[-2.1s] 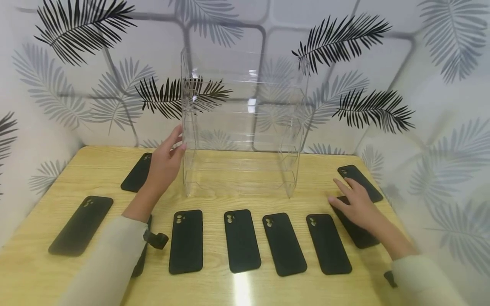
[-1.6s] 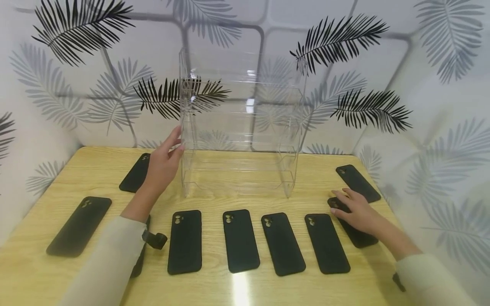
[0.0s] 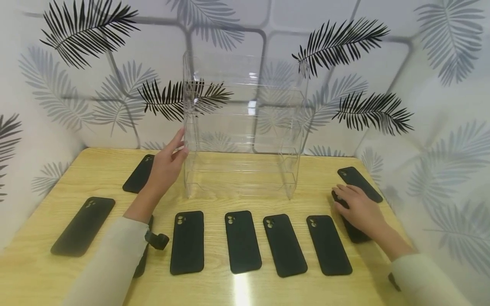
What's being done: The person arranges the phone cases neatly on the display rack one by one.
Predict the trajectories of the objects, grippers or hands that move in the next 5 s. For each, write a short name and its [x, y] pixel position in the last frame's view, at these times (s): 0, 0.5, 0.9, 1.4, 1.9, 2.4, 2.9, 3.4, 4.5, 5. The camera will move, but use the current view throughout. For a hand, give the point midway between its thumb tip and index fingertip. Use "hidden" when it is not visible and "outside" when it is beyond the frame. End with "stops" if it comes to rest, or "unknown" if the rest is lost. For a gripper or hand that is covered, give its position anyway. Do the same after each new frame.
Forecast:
black phone case: [351, 216] [350, 188] [340, 158] [323, 129] [300, 97] [287, 70] [278, 64] [273, 73] [272, 84] [273, 84]
right hand: [328, 193] [330, 164] [325, 134] [312, 106] [291, 75] [282, 49] [274, 45] [265, 57] [262, 67] [263, 67]

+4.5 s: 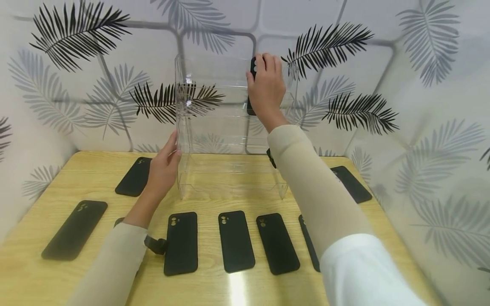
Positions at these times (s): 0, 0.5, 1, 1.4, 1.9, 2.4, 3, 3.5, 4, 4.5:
right hand: [253, 69] [254, 70] [253, 72] [254, 73] [268, 92] [295, 122] [318, 150] [324, 168] stops

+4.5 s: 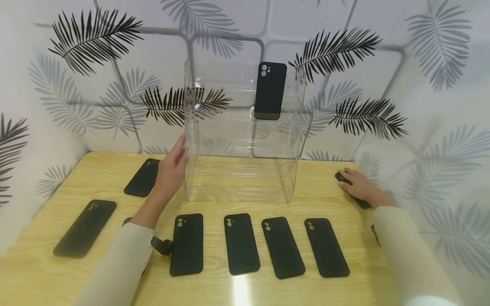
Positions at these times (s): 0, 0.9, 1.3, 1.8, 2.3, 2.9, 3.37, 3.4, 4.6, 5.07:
black phone case: [355, 190] [353, 189] [351, 186] [348, 181] [343, 172] [340, 144] [317, 123] [314, 122] [257, 88] [248, 77]
right hand: [333, 175] [331, 171] [332, 169] [329, 164] [324, 154] [327, 125] [305, 105] [302, 103] [248, 70] [239, 61]

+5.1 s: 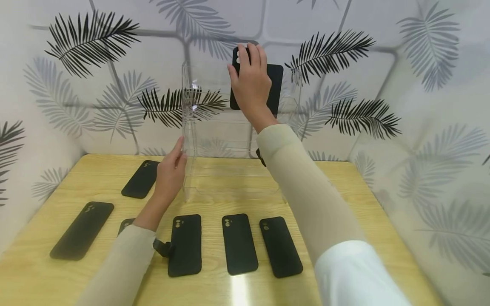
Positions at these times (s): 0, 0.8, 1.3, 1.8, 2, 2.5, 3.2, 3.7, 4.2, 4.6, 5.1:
black phone case: [244, 78] [240, 90] stops
right hand: [236, 62] [232, 74] [231, 76] [231, 75] [233, 77] [253, 96] [282, 155] [301, 187] [299, 212] [299, 218] [301, 220]

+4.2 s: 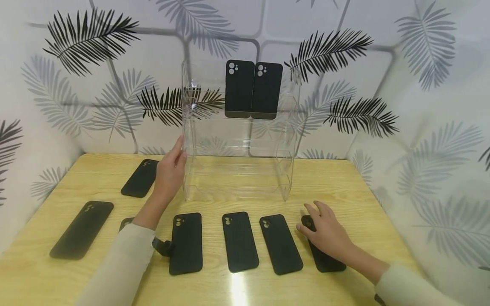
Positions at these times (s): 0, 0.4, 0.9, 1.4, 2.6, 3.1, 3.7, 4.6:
black phone case: [323, 243] [322, 243] [322, 244] [320, 241] [288, 183] [276, 164] [260, 142] [230, 107]
right hand: [299, 209] [299, 216] [300, 218] [300, 214] [272, 160] [262, 143] [248, 121] [221, 88]

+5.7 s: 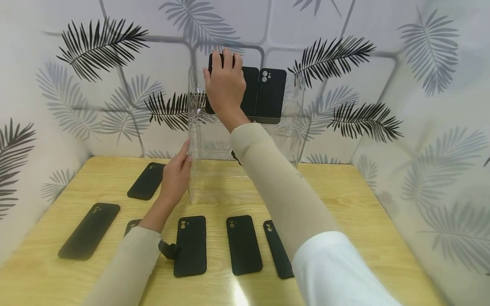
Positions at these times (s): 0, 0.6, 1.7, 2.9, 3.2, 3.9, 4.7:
right hand: [215, 67] [214, 75] [211, 72] [207, 82] [206, 84] [221, 112] [252, 171]

